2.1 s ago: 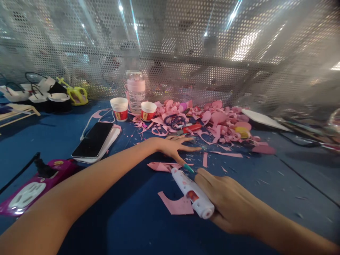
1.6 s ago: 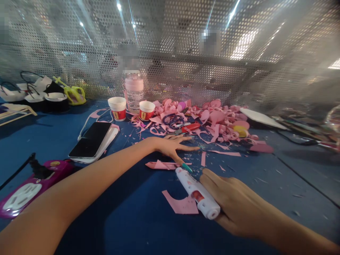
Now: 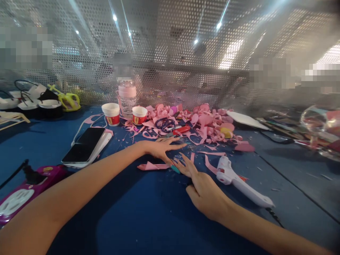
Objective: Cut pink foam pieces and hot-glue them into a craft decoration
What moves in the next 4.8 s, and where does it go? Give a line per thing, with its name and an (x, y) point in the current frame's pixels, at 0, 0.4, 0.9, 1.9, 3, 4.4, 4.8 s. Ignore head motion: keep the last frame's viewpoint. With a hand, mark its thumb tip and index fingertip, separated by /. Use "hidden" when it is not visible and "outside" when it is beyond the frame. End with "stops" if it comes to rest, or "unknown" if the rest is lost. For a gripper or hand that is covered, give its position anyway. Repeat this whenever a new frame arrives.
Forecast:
folded triangular pink foam piece: (154, 167) (156, 168) (164, 170) (161, 171) stops
left hand: (172, 167)/(186, 145) (177, 147)/(179, 139) (158, 178)/(166, 162) (159, 172)/(160, 149) (156, 171)/(158, 150) (155, 173)/(161, 155) (154, 172)/(163, 155)
right hand: (191, 185)/(181, 153) (189, 187)/(180, 153) (189, 186)/(180, 153) (189, 187)/(179, 153) (187, 188)/(178, 150) (186, 189)/(177, 151) (182, 188)/(170, 154)

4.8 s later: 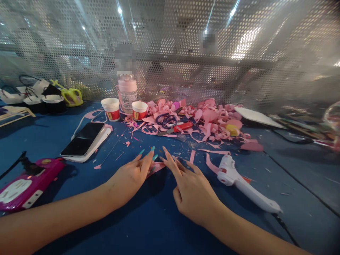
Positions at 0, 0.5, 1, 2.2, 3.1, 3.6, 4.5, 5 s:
left hand: (149, 169)/(159, 152) (142, 152)/(137, 134) (143, 153)/(146, 138) (157, 192)/(153, 150) (157, 209)/(162, 157) (161, 209)/(164, 156) (161, 217)/(166, 157) (154, 177)/(159, 148)
right hand: (179, 186)/(167, 151) (178, 186)/(167, 151) (179, 187)/(168, 150) (179, 190)/(172, 150) (179, 189)/(170, 149) (179, 188)/(170, 149) (181, 187)/(175, 147) (188, 164)/(182, 143)

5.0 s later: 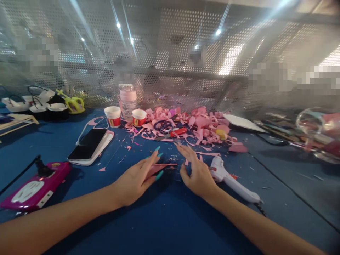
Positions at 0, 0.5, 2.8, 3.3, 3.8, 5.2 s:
folded triangular pink foam piece: (158, 168) (156, 168) (166, 144) (152, 140) (153, 137) (165, 143)
blue-handled scissors: (163, 125) (163, 125) hidden (199, 100) (204, 91) (194, 146)
left hand: (155, 176)/(159, 150) (162, 169)/(157, 150) (170, 147)/(168, 146) (156, 136)/(156, 141) (156, 134)/(156, 137) (160, 146)/(162, 143)
right hand: (184, 164)/(178, 146) (199, 157)/(191, 142) unknown

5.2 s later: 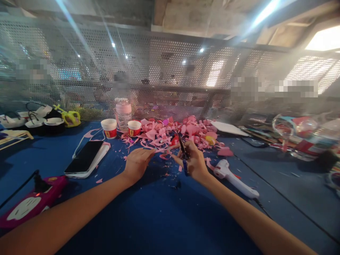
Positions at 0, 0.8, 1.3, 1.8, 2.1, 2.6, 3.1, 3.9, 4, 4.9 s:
left hand: (154, 154)/(156, 151) (154, 154)/(156, 151) (154, 154)/(156, 151) (153, 155)/(156, 152) (153, 155)/(156, 152) (153, 155)/(156, 152) (152, 155)/(156, 152) (155, 156)/(156, 153) (157, 158)/(158, 156) (159, 160)/(160, 159)

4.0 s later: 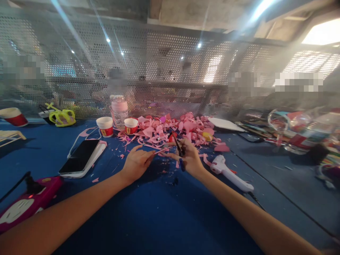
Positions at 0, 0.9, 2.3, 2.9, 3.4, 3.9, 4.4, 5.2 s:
folded triangular pink foam piece: (159, 151) (160, 153) (152, 140) (153, 140) (154, 141) (154, 143) (161, 150) (148, 131)
blue-handled scissors: (180, 152) hidden (180, 146) (179, 146) (179, 147) (181, 147) (183, 146) (186, 143)
left hand: (154, 156)/(155, 153) (156, 158)/(157, 156) (149, 138)/(151, 140) (150, 139)/(151, 140) (151, 141)/(154, 143) (155, 143)/(155, 146) (161, 153)/(159, 151) (147, 130)/(144, 128)

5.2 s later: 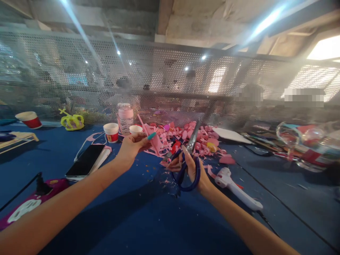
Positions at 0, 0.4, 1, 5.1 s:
folded triangular pink foam piece: (152, 140) (150, 132) (150, 133) (153, 137)
blue-handled scissors: (189, 153) (186, 156) (172, 166) (175, 169)
left hand: (152, 138)/(148, 136) (147, 132)/(143, 130) (146, 132)/(141, 127) (151, 137)/(147, 132)
right hand: (184, 149)/(178, 162) (178, 158)/(169, 157) (166, 168)/(167, 175) (164, 170)/(171, 178)

